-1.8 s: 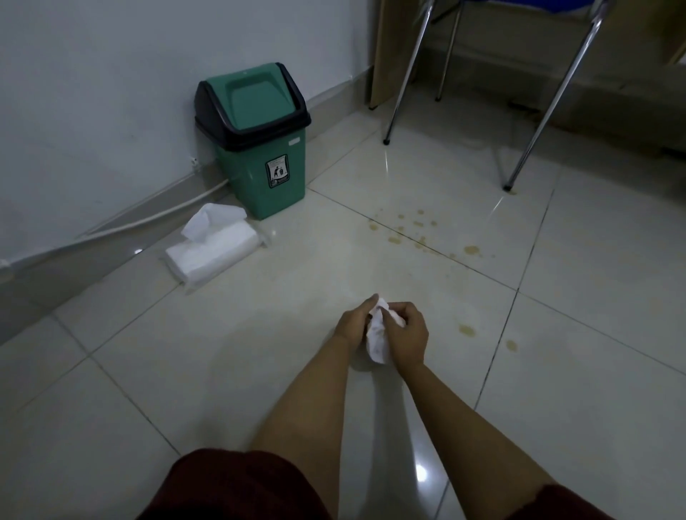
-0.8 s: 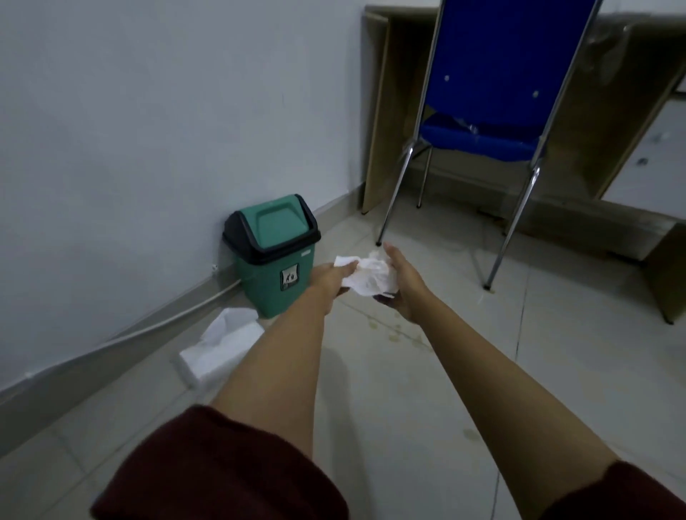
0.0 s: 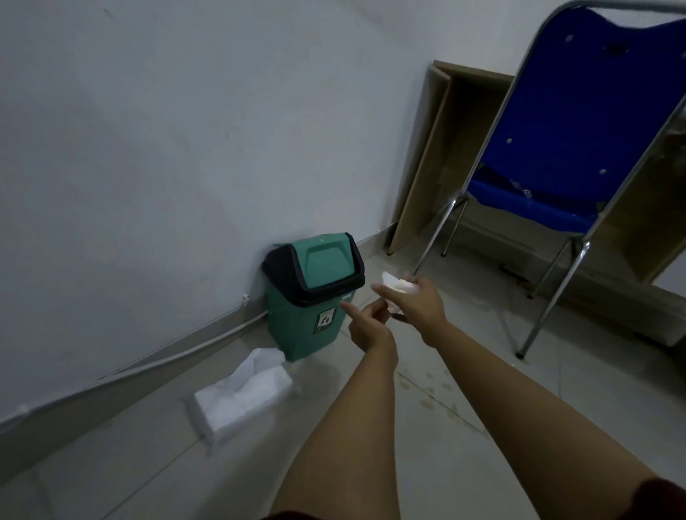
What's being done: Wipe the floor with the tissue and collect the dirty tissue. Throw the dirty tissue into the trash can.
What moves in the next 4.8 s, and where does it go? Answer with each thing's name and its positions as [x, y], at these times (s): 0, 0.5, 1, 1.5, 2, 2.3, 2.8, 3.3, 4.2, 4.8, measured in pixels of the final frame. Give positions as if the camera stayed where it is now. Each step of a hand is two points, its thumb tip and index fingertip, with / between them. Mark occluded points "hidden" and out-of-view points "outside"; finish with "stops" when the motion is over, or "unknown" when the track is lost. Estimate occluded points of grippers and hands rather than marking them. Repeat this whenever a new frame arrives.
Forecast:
crumpled white tissue: [398, 286] [351, 265] hidden hidden hidden hidden hidden hidden hidden hidden
green swing lid of the trash can: [325, 259] [325, 259] [315, 245] [316, 254] stops
white tissue sheet: [257, 365] [257, 365] [257, 365] [257, 365] [257, 365] [260, 365] [258, 343] [289, 349] [457, 377] [546, 368]
left hand: [338, 305]/[385, 298] [315, 280]/[313, 275] [308, 267]/[303, 256] [263, 286]/[259, 283] [263, 363]/[235, 350] [248, 355]/[243, 358] [237, 306]/[236, 312] [259, 293]/[255, 303] [456, 374]/[445, 366] [537, 350]/[515, 340]
right hand: [376, 285]/[399, 282] [344, 263]/[355, 260] [309, 272]/[323, 291] [316, 289]/[320, 295] [275, 384]/[275, 371] [256, 417]/[254, 386] [263, 425]/[254, 391] [308, 366]/[306, 362] [484, 337]/[485, 355] [567, 338]/[572, 355]

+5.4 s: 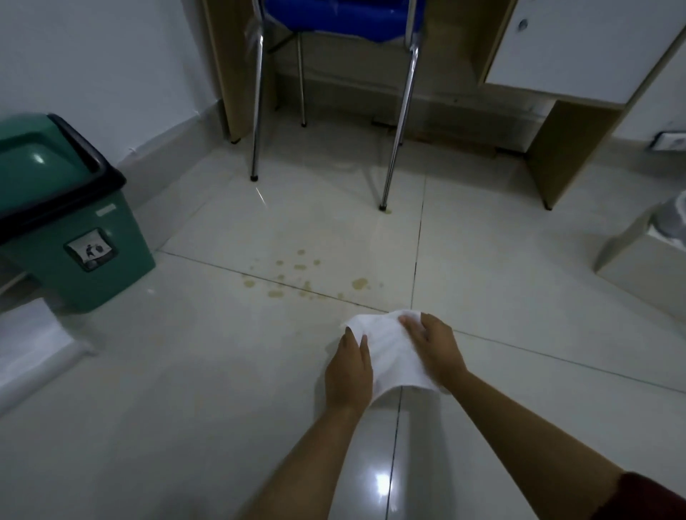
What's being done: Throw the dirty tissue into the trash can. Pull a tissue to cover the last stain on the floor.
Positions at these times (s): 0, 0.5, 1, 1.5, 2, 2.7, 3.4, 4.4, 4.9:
white tissue sheet: [392, 352] [388, 383] [388, 382] [370, 373] stops
white tissue sheet: [17, 339] [17, 339] [17, 339] [17, 339] [17, 339] [23, 338] outside [260, 187] [325, 289]
left hand: [363, 334]/[354, 329] [358, 368]/[343, 352] [343, 362]/[324, 344] [212, 240]/[208, 247] outside outside outside [242, 178]/[228, 180] [297, 271]/[298, 279]
right hand: [404, 317]/[403, 327] [403, 348]/[413, 338] [420, 330]/[421, 313] [311, 238]/[300, 243] [104, 264]/[99, 266] [67, 384]/[39, 346] [74, 377]/[68, 348] [292, 184]/[298, 198] [352, 252]/[356, 259]

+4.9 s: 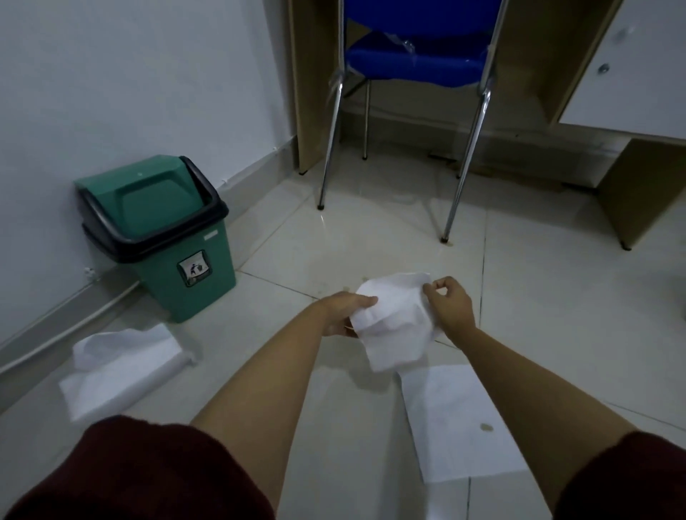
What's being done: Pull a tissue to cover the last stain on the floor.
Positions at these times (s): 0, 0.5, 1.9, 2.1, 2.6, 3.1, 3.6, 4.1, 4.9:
white tissue sheet: [394, 318] [411, 346] [408, 330] stops
white tissue sheet: [118, 348] [118, 348] [118, 348] [118, 348] [118, 348] [156, 329] [188, 284] [234, 265] [306, 282]
left hand: [377, 300]/[374, 308] [386, 326]/[369, 310] [377, 320]/[366, 301] [329, 315]/[313, 299] [186, 339]/[160, 314] [126, 327]/[125, 326] [149, 276]/[153, 277] [203, 261]/[208, 263] [271, 258]/[277, 263]
right hand: [427, 285]/[431, 292] [442, 310]/[442, 314] [419, 298]/[416, 287] [375, 302]/[369, 293] [260, 339]/[248, 331] [192, 384]/[174, 353] [186, 389]/[174, 357] [252, 298]/[281, 272] [317, 295]/[320, 300]

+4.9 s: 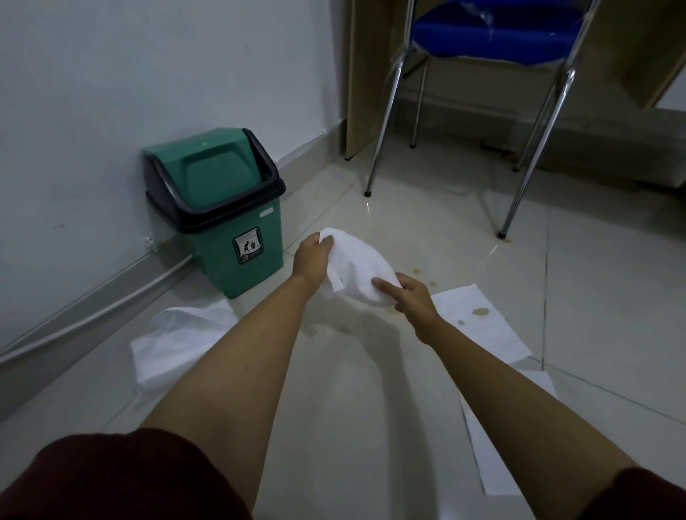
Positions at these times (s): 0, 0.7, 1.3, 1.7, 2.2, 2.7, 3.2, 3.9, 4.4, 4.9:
white tissue sheet: [498, 440] [498, 440] [498, 440] [498, 440] [498, 440] [498, 440] [498, 440] [526, 396] [514, 351] [500, 329]
white tissue sheet: [480, 325] [480, 325] [480, 325] [480, 325] [472, 331] [471, 325] [467, 330] [468, 326] [460, 316] [450, 310]
white tissue sheet: [357, 268] [401, 307] [393, 291] [393, 295] [388, 294] [387, 295] [385, 293] [388, 295] [396, 291] [398, 289]
left hand: [329, 239]/[335, 245] [367, 288]/[365, 291] [376, 286]/[367, 278] [378, 293]/[365, 275] [426, 288]/[424, 265] [419, 295]/[422, 272] [433, 298]/[436, 277] [437, 303]/[429, 278] [440, 302]/[437, 276] [435, 302]/[423, 269]
right hand: [374, 281]/[377, 286] [438, 277]/[436, 286] [431, 255]/[429, 255] [428, 260]/[434, 249] [447, 292]/[464, 278] [443, 299]/[458, 282] [478, 317]/[492, 305] [482, 346]/[524, 347] [468, 319]/[500, 310] [462, 307]/[475, 291]

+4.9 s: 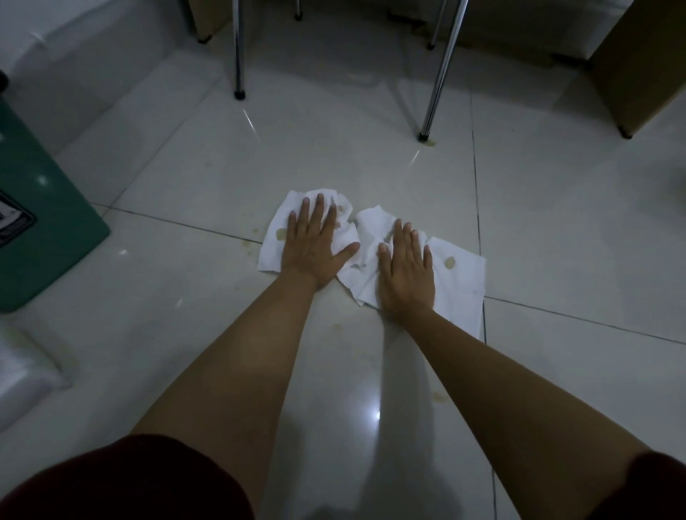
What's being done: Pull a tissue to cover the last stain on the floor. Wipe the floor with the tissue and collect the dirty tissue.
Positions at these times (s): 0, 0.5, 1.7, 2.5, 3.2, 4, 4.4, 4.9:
white tissue sheet: [439, 281] [390, 259] [363, 313] [354, 350] [425, 466] outside [500, 481] [407, 349]
white tissue sheet: [372, 252] [332, 235] hidden hidden hidden hidden hidden hidden
white tissue sheet: [305, 231] [282, 229] [260, 288] hidden hidden hidden hidden hidden
left hand: [352, 244]/[331, 200] [313, 232]/[305, 200] [278, 245]/[284, 246] [220, 251]/[248, 263] [277, 266]/[313, 282] [335, 266]/[367, 291] [332, 262]/[363, 289] [267, 256]/[306, 277]
right hand: [386, 247]/[400, 221] [339, 228]/[344, 201] [305, 276]/[309, 245] [306, 298]/[309, 268] [376, 357]/[370, 323] [402, 384]/[393, 349] [406, 362]/[422, 323] [361, 302]/[370, 267]

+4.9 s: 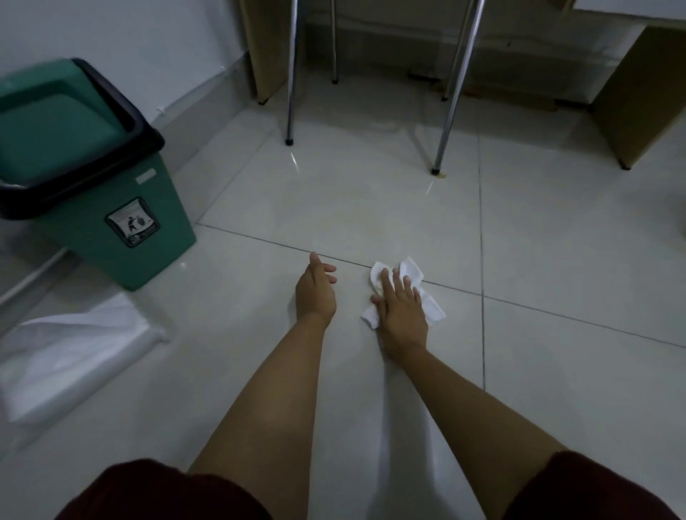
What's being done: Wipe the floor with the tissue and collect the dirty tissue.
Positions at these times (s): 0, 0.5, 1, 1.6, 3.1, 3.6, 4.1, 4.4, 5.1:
white tissue sheet: [403, 298] [372, 248] [336, 235] [291, 281] [448, 331] [508, 363] [386, 341] [347, 350] [288, 294]
left hand: [310, 254]/[337, 272] [294, 238]/[318, 247] [266, 228]/[286, 231] [225, 250]/[255, 261] [375, 258]/[394, 282] [387, 256]/[406, 283] [304, 247]/[334, 268] [232, 277]/[262, 280] [250, 281]/[273, 294]
right hand: [379, 295]/[387, 269] [354, 253]/[360, 226] [318, 245]/[320, 219] [279, 291]/[265, 270] [432, 335]/[437, 303] [500, 359]/[519, 341] [377, 346]/[376, 316] [339, 347]/[329, 325] [310, 259]/[283, 274]

